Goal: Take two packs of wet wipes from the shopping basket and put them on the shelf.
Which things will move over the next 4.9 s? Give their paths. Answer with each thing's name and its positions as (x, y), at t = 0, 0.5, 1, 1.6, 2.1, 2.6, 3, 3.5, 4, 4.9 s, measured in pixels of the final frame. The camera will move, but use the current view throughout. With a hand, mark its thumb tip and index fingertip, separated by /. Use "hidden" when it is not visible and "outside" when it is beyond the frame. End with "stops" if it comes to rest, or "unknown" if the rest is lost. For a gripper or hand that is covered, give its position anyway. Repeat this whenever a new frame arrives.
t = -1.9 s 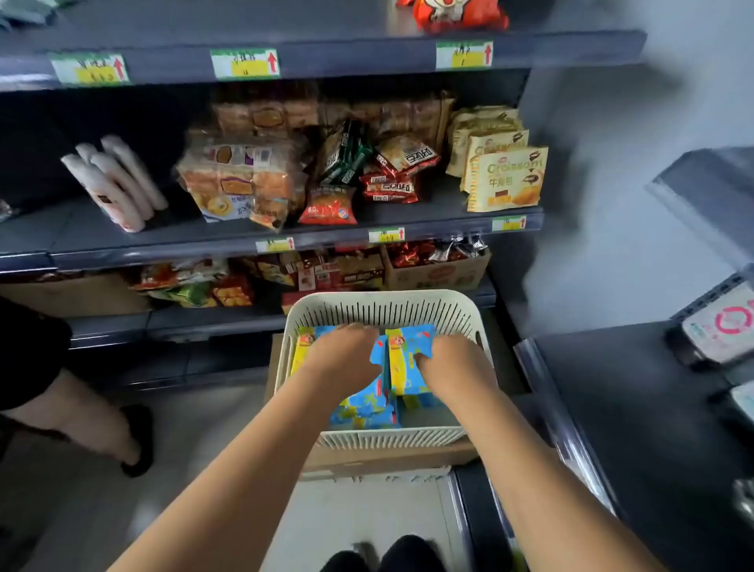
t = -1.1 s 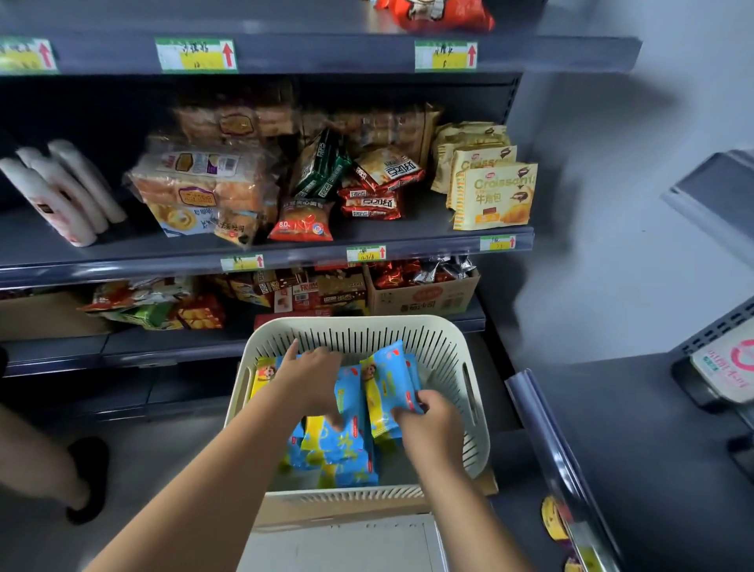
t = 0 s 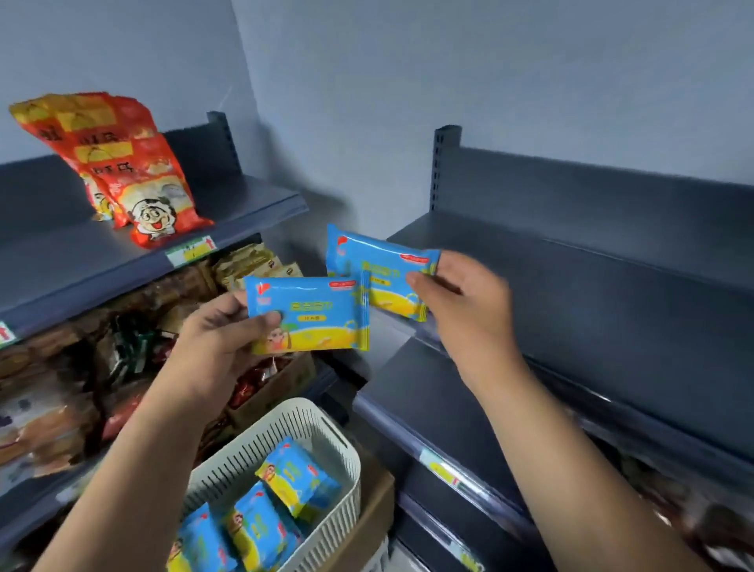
blue and yellow wet wipes pack: (309, 314) outside outside outside outside outside outside hidden hidden hidden
blue and yellow wet wipes pack: (382, 272) outside outside outside outside outside outside stops
blue and yellow wet wipes pack: (200, 543) (200, 543) (200, 543) (200, 543) (200, 543) (200, 543) (200, 543) (200, 543) (200, 543) (207, 561)
blue and yellow wet wipes pack: (262, 525) (262, 525) (262, 525) (262, 525) (262, 525) (262, 525) (262, 525) (262, 525) (262, 525) (244, 521)
left hand: (276, 319)/(278, 304) (702, 310)/(700, 287) outside outside outside outside outside (699, 262)/(613, 232) (282, 336)/(240, 318) (218, 550)/(202, 512)
right hand: (412, 280)/(409, 270) outside outside outside outside outside outside (751, 266)/(735, 216) (292, 346)/(300, 296) (259, 516)/(270, 514)

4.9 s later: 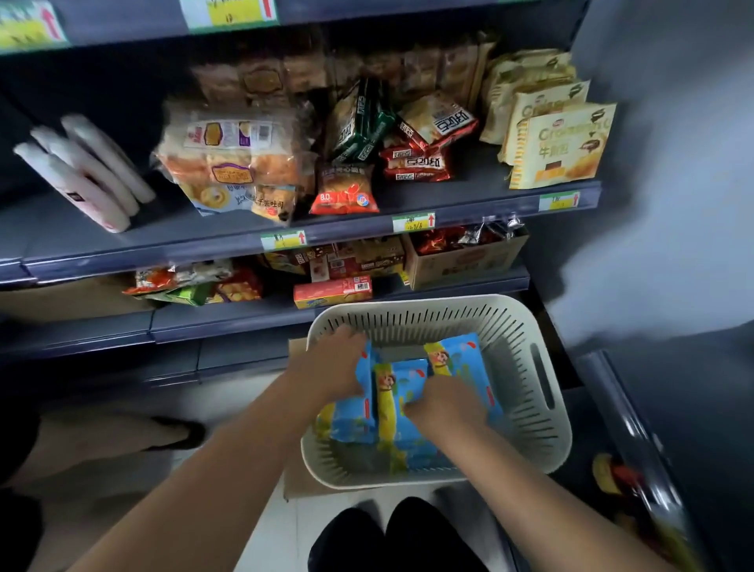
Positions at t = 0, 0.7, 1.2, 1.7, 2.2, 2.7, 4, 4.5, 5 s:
blue and yellow wet wipes pack: (351, 399) (417, 272) hidden hidden hidden hidden hidden hidden hidden
blue and yellow wet wipes pack: (402, 399) (553, 274) hidden hidden hidden hidden hidden hidden hidden
left hand: (363, 396)/(362, 346) (399, 235)/(405, 217) unknown
right hand: (414, 399)/(425, 406) (601, 292)/(594, 264) unknown

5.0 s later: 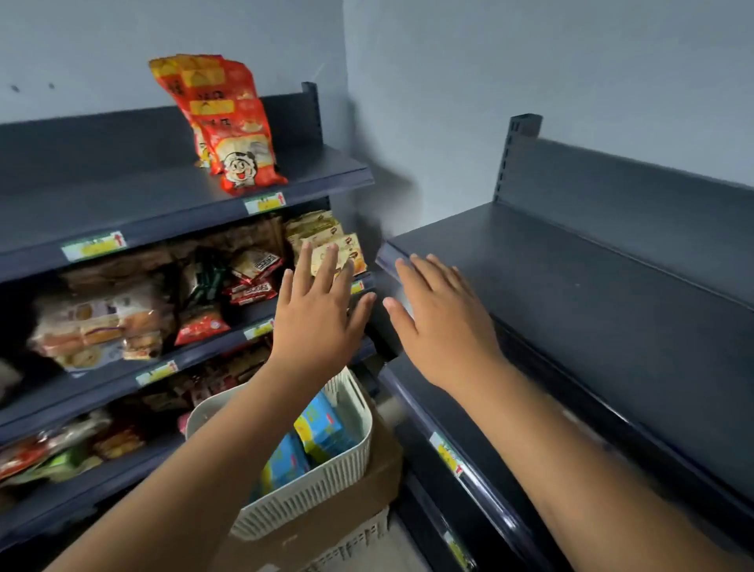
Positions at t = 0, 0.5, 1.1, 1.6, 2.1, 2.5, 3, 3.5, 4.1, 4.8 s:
blue and yellow wet wipes pack: (229, 454) (229, 454) (231, 460) (224, 405) (276, 320) (615, 366) outside outside outside hidden
blue and yellow wet wipes pack: (318, 425) (318, 425) (300, 415) (287, 385) (350, 280) (687, 307) hidden outside outside outside
left hand: (371, 296)/(350, 266) (254, 399)/(243, 389) (243, 466)/(234, 431) (224, 408)/(218, 402) (291, 316)/(293, 303) (547, 314)/(560, 290) outside outside outside outside
right hand: (391, 295)/(403, 261) (287, 372)/(295, 355) (308, 430)/(315, 399) (296, 386)/(297, 385) (367, 288)/(367, 264) (743, 337)/(739, 276) unknown

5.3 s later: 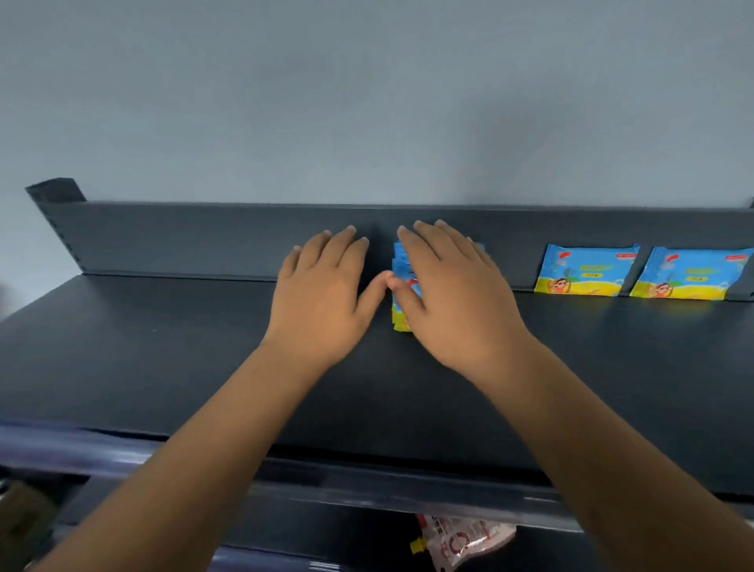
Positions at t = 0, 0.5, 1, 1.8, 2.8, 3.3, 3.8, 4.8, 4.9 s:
blue and yellow wet wipes pack: outside outside outside outside (43, 406) (412, 353) (413, 334) (447, 324) (444, 324)
blue and yellow wet wipes pack: outside outside outside outside (219, 303) (460, 303) (452, 301) (444, 288) (444, 288)
left hand: (386, 274)/(360, 245) outside outside outside (86, 372)/(68, 357) (388, 338)/(383, 328) (381, 328)/(377, 318) (425, 316)/(415, 286) (426, 318)/(410, 285)
right hand: (394, 273)/(409, 228) outside outside outside (211, 330)/(191, 283) (484, 310)/(469, 286) (463, 297)/(456, 276) (479, 333)/(471, 292) (479, 335)/(472, 283)

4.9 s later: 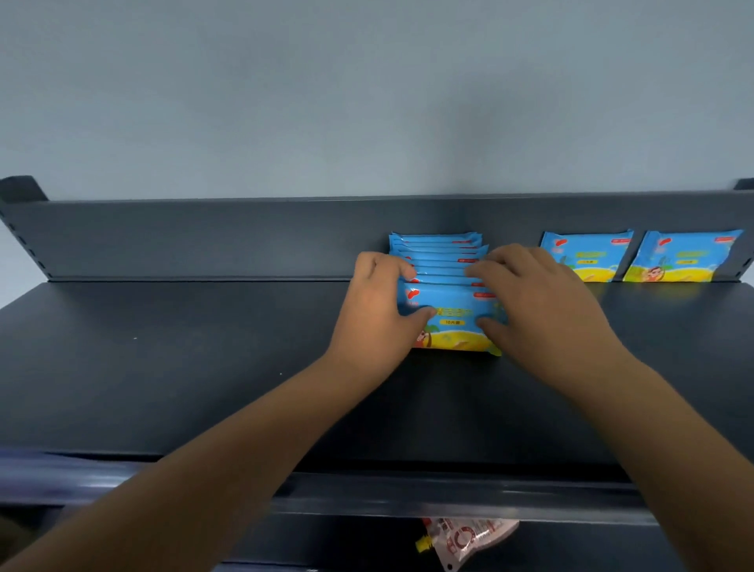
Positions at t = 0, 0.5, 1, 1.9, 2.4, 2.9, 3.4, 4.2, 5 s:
blue and yellow wet wipes pack: (452, 317) (396, 329) (396, 329) (396, 329) (396, 329) (396, 329) (396, 329) hidden hidden
blue and yellow wet wipes pack: hidden hidden hidden outside outside outside (250, 359) (466, 330) (399, 303)
blue and yellow wet wipes pack: hidden hidden hidden outside outside outside (325, 264) (522, 288) (436, 334)
left hand: (429, 312)/(412, 279) (379, 305)/(347, 251) outside outside outside outside (232, 352)/(211, 329) (441, 313)/(425, 292) (406, 325)/(399, 280)
right hand: (484, 327)/(475, 273) (389, 320)/(392, 263) outside outside outside outside (380, 256)/(344, 210) (539, 286)/(516, 253) (459, 347)/(445, 300)

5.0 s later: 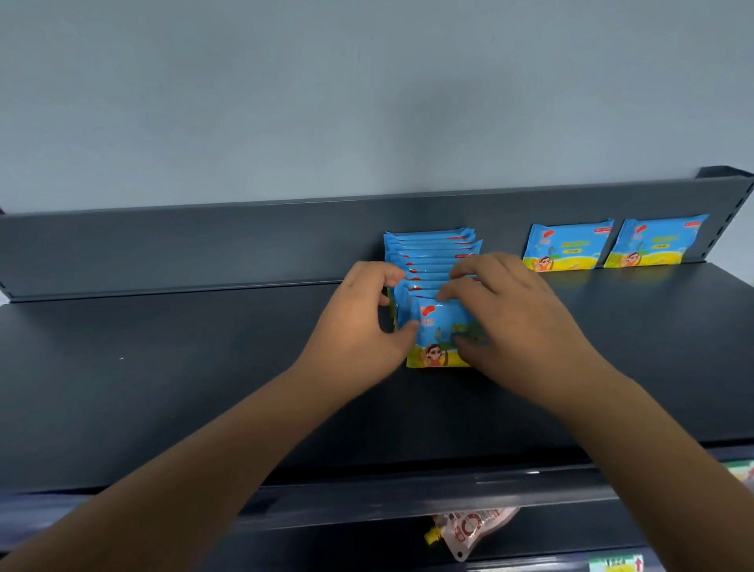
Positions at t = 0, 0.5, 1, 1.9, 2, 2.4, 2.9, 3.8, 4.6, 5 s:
blue and yellow wet wipes pack: (406, 304) (423, 293) hidden hidden hidden hidden hidden hidden hidden hidden
blue and yellow wet wipes pack: outside outside outside outside outside outside outside outside (417, 320) (623, 234)
blue and yellow wet wipes pack: outside outside outside outside outside outside outside outside (530, 291) outside
left hand: (414, 325)/(407, 281) (424, 334)/(409, 284) (407, 322)/(383, 270) outside outside outside outside outside (385, 330)/(401, 278) (610, 233)/(621, 197)
right hand: (466, 343)/(450, 298) (461, 358)/(455, 281) (419, 327)/(423, 273) outside outside outside outside outside (613, 325)/(592, 265) outside

